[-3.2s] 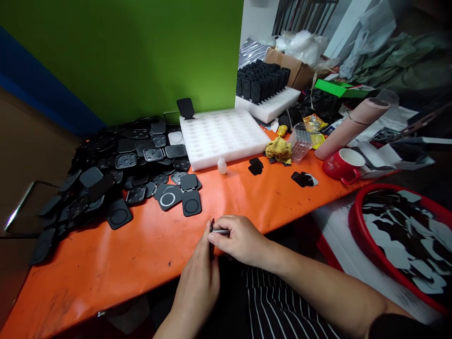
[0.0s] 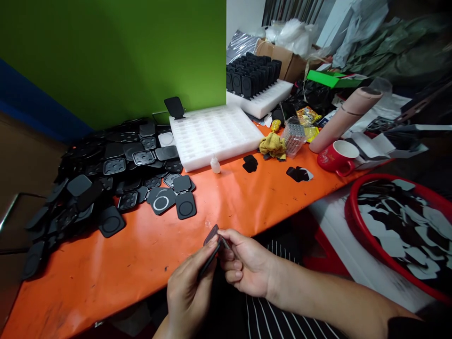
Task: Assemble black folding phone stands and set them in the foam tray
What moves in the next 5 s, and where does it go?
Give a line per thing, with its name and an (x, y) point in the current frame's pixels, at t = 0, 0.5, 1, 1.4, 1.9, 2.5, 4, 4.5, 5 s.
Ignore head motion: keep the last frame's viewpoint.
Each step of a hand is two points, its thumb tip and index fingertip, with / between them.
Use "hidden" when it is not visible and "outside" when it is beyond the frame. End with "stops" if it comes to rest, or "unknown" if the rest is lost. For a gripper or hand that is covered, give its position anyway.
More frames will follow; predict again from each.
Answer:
black folding phone stand: (210, 251) (206, 244) (213, 246) (205, 240) (212, 249) (175, 249) (171, 248) stops
small metal scraper blade: (227, 246) (227, 247) (229, 241) (218, 231) (218, 229) (225, 226) (237, 229) (269, 231) (313, 235)
left hand: (210, 263)/(215, 245) (206, 249)/(208, 235) (214, 258)/(217, 241) (205, 239)/(204, 227) (215, 256)/(219, 232) (176, 224)/(174, 215) unknown
right hand: (220, 232)/(222, 244) (220, 238)/(218, 242) (224, 228)/(225, 239) (221, 228)/(218, 243) (216, 231)/(221, 247) (225, 212)/(218, 227) (238, 212)/(231, 232) unknown

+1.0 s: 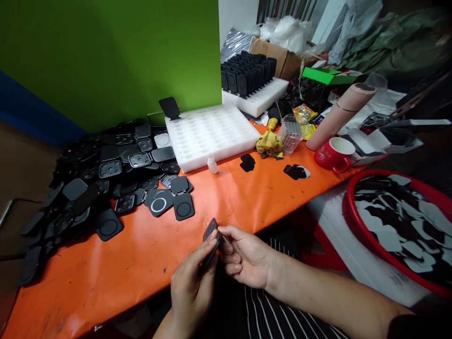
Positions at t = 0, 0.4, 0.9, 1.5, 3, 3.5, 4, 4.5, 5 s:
black folding phone stand: (210, 247) (202, 241) (209, 250) (173, 250) stops
black folding phone stand: (182, 198) (182, 198) (182, 198) (182, 198) (182, 198) (182, 198) (182, 198) (188, 184) (210, 260)
small metal scraper blade: (226, 241) (214, 232) (214, 229) (221, 227) (232, 229) (263, 231) (306, 233) (231, 225) (222, 214)
left hand: (211, 258)/(213, 241) (202, 240)/(200, 228) (212, 257)/(215, 232) (173, 226)/(171, 217) unknown
right hand: (221, 228)/(222, 239) (218, 228)/(215, 244) (212, 232)/(217, 247) (221, 213)/(214, 228) (233, 212)/(227, 232) unknown

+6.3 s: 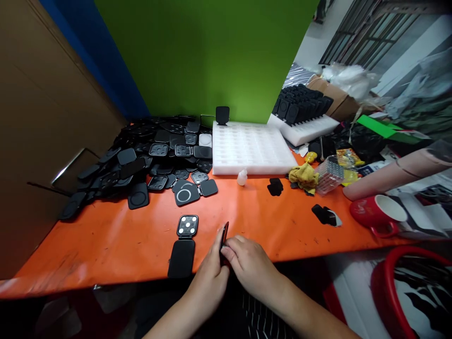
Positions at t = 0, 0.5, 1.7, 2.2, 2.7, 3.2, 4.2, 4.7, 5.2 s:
black folding phone stand: (224, 243) (226, 245) (225, 251) (236, 249) (239, 248) (231, 246) (231, 241) (242, 256) (230, 244)
small metal scraper blade: (231, 246) (233, 251) (248, 240) (248, 245) (248, 251) (246, 241) (253, 255) (263, 258) (261, 250)
left hand: (226, 263)/(222, 228) (229, 265)/(229, 231) (230, 245)/(234, 238) (238, 250)/(242, 242) (239, 261)/(243, 237) (238, 243)/(239, 236) (235, 239)/(235, 236) (239, 261)/(249, 250) (235, 239)/(232, 229)
right hand: (226, 248)/(227, 256) (225, 254)/(232, 262) (249, 233)/(241, 247) (248, 248)/(244, 265) (241, 253)/(241, 257) (245, 238)/(240, 251) (250, 240)/(242, 252) (251, 241)/(253, 252) (261, 238)/(255, 249)

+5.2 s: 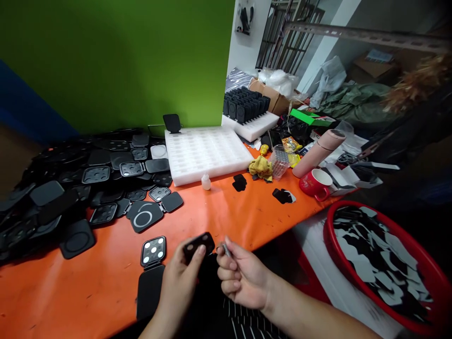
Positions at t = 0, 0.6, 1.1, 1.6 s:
black folding phone stand: (201, 255) (200, 253) (182, 251) (176, 248)
small metal scraper blade: (227, 250) (250, 258) (254, 262) (254, 262)
left hand: (204, 249)/(202, 239) (207, 253)/(205, 232) (200, 278)/(203, 250) (195, 282)/(197, 250)
right hand: (229, 238)/(224, 251) (252, 252)/(251, 260) (262, 229)/(258, 232) (221, 203)/(219, 207)

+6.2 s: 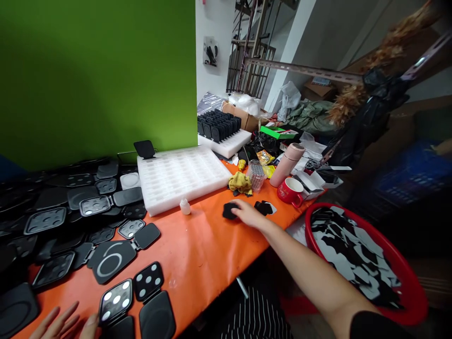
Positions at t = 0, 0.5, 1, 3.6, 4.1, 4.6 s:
small stack of black adhesive pads: (230, 211) (260, 206) stops
right hand: (235, 209)/(231, 202) (264, 210)/(261, 203) (244, 233)/(238, 229) unknown

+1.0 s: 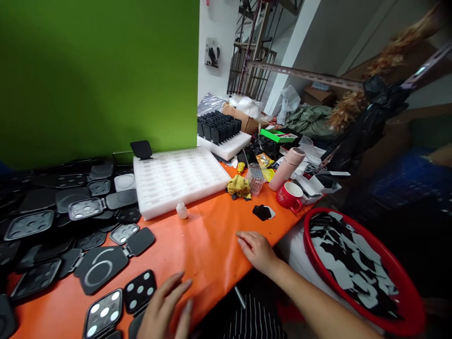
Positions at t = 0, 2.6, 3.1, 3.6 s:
left hand: (196, 302)/(200, 283) (213, 288)/(216, 270) stops

